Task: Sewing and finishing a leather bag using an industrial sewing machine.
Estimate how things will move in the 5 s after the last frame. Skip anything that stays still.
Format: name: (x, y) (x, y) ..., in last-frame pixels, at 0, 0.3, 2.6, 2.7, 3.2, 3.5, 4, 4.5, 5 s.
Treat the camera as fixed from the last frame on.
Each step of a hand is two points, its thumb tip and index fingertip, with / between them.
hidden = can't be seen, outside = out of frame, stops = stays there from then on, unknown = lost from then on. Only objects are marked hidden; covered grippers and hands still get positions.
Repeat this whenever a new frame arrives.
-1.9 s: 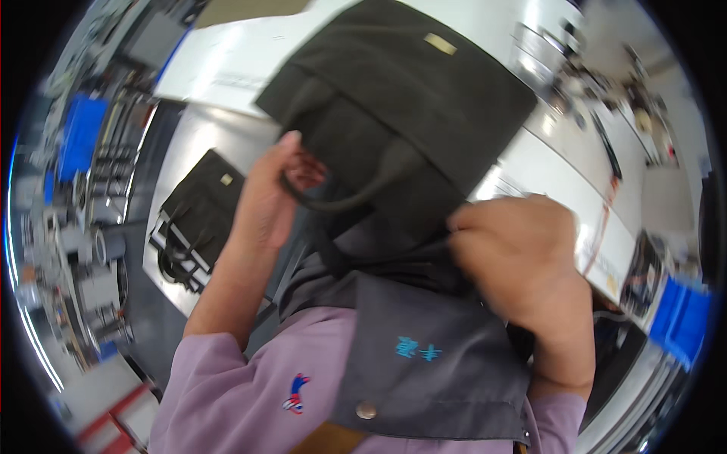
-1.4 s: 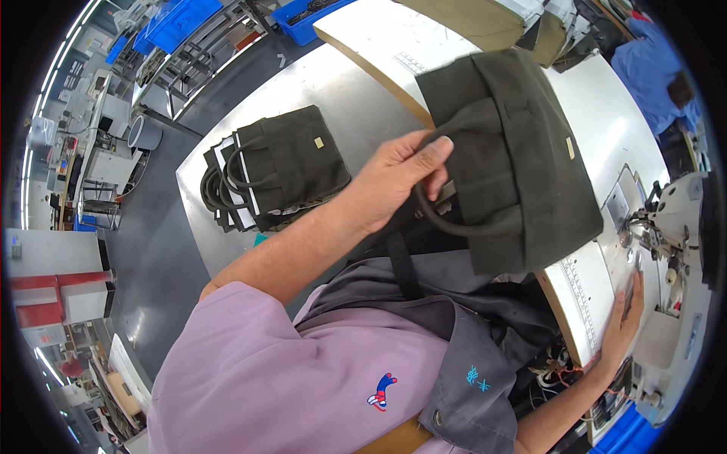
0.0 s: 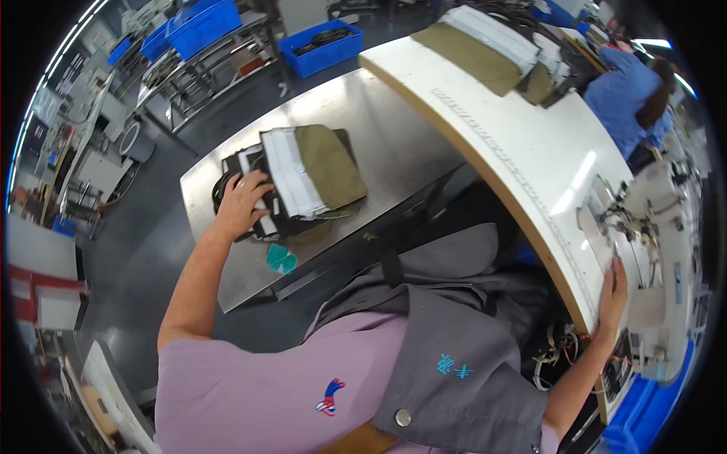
dark olive bag panel with handle: (304, 176) (308, 172) (398, 205) stops
dark olive bag panel with handle: (477, 49) (477, 49) (536, 199) (531, 205) (562, 202) (563, 202) stops
black thread snips on orange cord: (615, 270) (615, 270) (615, 270) (615, 270) (606, 261) (603, 242) (598, 245) stops
left hand: (263, 212)/(271, 190) (271, 198)/(271, 185) (574, 147)/(567, 147) (574, 150)/(574, 144) (578, 236)/(582, 219) (574, 235)/(573, 217) (573, 228)/(570, 219) stops
right hand: (611, 272)/(615, 259) (606, 271)/(612, 258) (598, 278)/(612, 265) (598, 279)/(613, 264) (604, 268)/(607, 263) (594, 245)/(596, 241) (592, 247)/(594, 241) (589, 247)/(592, 242) (590, 252)/(595, 248)

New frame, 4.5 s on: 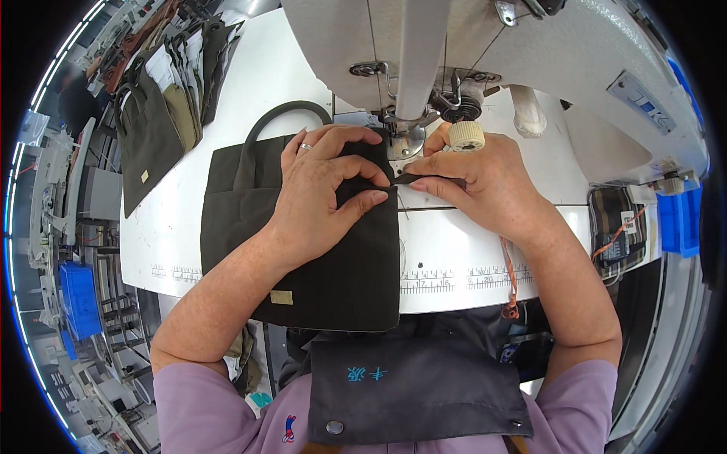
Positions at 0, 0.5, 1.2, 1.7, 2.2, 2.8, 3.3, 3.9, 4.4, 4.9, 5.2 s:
dark olive bag panel with handle: (300, 225) (301, 225) (297, 228) (298, 230) (297, 231) (299, 202) (299, 189) (301, 180) (301, 178) (302, 186) (301, 187)
black thread snips on orange cord: (423, 179) (417, 180) (418, 178) (419, 179) (419, 179) (433, 160) (439, 149) (485, 146) (504, 100) (495, 96) (434, 164)
left hand: (376, 200)/(371, 185) (373, 189)/(364, 184) (376, 186)/(366, 180) (375, 184)/(372, 172) (378, 231)/(383, 185) (382, 184)/(382, 141) (385, 173)/(381, 132) (382, 170)/(382, 128) (382, 171)/(381, 131) (383, 182)/(383, 137) (384, 183)/(380, 138)
right hand: (417, 188)/(418, 169) (427, 188)/(429, 175) (426, 187)/(422, 172) (425, 189)/(421, 172) (425, 190)/(422, 173) (431, 175)/(438, 155) (435, 161)/(448, 143) (443, 145)/(456, 136) (473, 86)/(462, 106) (470, 95)/(447, 95) (429, 169)/(411, 138)

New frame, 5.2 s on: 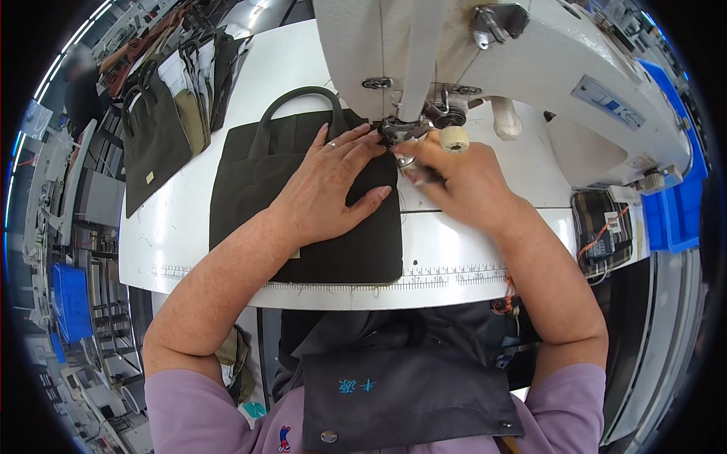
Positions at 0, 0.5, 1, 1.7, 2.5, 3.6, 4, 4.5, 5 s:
black thread snips on orange cord: (427, 174) (424, 187) (429, 189) (422, 166) hidden hidden (429, 162) (425, 174) (424, 207)
left hand: (381, 190)/(378, 149) (380, 188)/(379, 148) (379, 179)/(377, 139) (376, 188)/(361, 178) (371, 176)/(366, 177) (384, 212)/(388, 174) (379, 224)/(390, 186) (378, 225)/(390, 185) (372, 212)/(385, 171)
right hand: (422, 178)/(406, 150) (423, 191)/(401, 155) (424, 185)/(409, 160) (431, 174)/(426, 153) (423, 183)/(413, 172) (432, 186)/(426, 179) (430, 179)/(417, 166) (425, 183)/(418, 159) (420, 200)/(405, 178)

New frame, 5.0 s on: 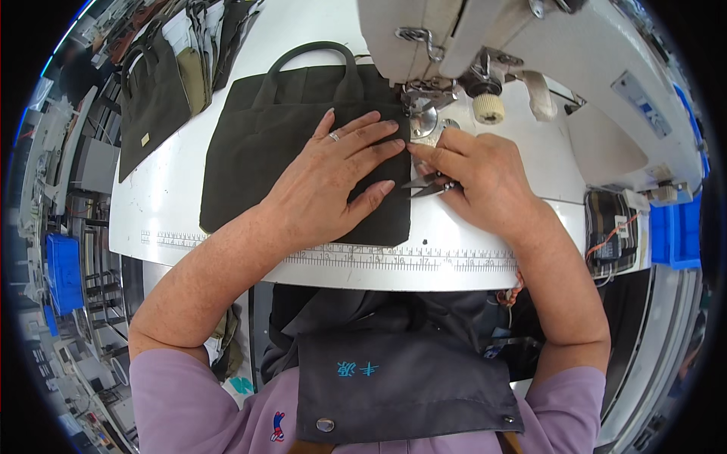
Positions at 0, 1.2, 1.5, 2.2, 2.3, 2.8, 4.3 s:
dark olive bag panel with handle: (304, 154) (307, 122) (310, 120) (314, 116) (313, 115) (311, 117) (303, 115)
black thread snips on orange cord: (436, 185) (455, 150) (448, 171) (444, 208) (441, 215) (441, 218) (439, 210)
left hand: (380, 185)/(398, 143) (376, 192)/(391, 149) (371, 192)/(387, 178) (366, 171)/(377, 164) (369, 174)/(377, 169) (384, 195)/(388, 183) (391, 183)/(396, 170)
right hand: (432, 177)/(418, 152) (450, 162)/(437, 131) (446, 171)/(437, 155) (430, 195)/(423, 180) (431, 194)/(421, 182) (433, 199)/(421, 183) (423, 183)/(430, 178)

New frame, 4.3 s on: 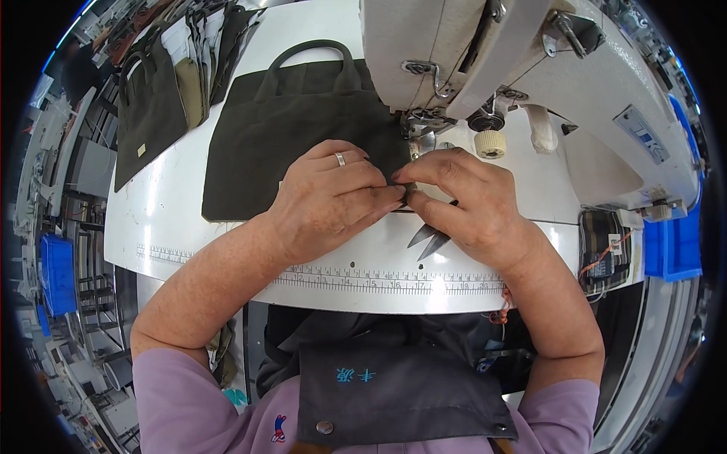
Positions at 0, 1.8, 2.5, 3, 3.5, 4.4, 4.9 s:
dark olive bag panel with handle: (302, 136) (302, 138) (301, 139) (303, 140) (301, 135) (303, 132) (300, 105)
black thread snips on orange cord: (435, 234) (443, 201) (431, 235) (436, 220) (420, 246) (435, 251) (435, 206)
left hand: (387, 206)/(393, 193) (380, 191)/(390, 182) (385, 195)/(388, 192) (381, 210)/(392, 197) (369, 210)/(385, 205) (339, 220)/(392, 211) (343, 163)/(393, 165)
right hand: (420, 207)/(426, 203) (417, 196)/(419, 183) (421, 203)/(426, 201) (428, 200)/(423, 194) (416, 213)/(412, 208) (430, 245)/(415, 219) (423, 199)/(413, 166)

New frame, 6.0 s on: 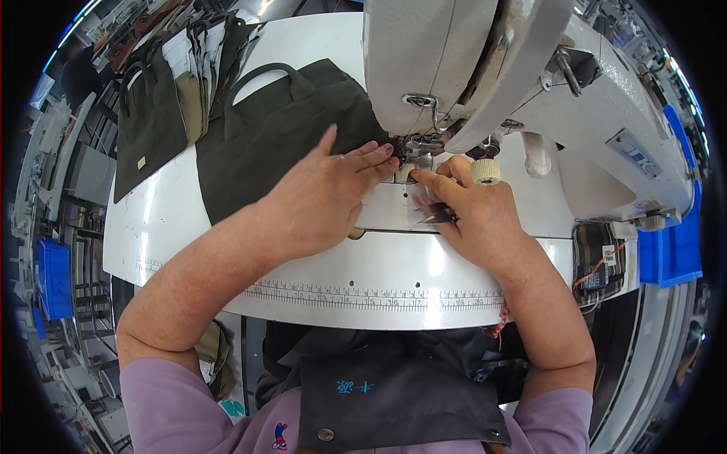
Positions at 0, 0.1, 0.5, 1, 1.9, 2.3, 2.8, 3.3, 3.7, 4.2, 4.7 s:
dark olive bag panel with handle: (290, 145) (292, 148) (284, 201) (299, 227) (320, 242) (328, 241) (325, 242) (322, 237) (323, 238) (322, 238) (321, 243)
black thread snips on orange cord: (440, 213) (436, 213) (432, 209) (433, 207) (497, 163) (509, 176) stops
left hand: (350, 189)/(389, 162) (352, 180)/(379, 153) (366, 211)/(386, 166) (381, 220)/(394, 163) (409, 269)/(415, 194) (367, 335)/(377, 304) (365, 321)/(372, 312) (365, 330)/(376, 318) (364, 330)/(376, 317) (364, 330)/(382, 311) (365, 324)/(382, 306)
right hand: (438, 218)/(418, 175) (433, 216)/(414, 174) (430, 212)/(411, 165) (429, 210)/(411, 166) (482, 168)/(499, 139) (389, 344)/(391, 322) (375, 337)/(370, 348) (368, 341)/(366, 349) (372, 332)/(370, 348) (375, 337)/(381, 358) (405, 334)/(406, 328)

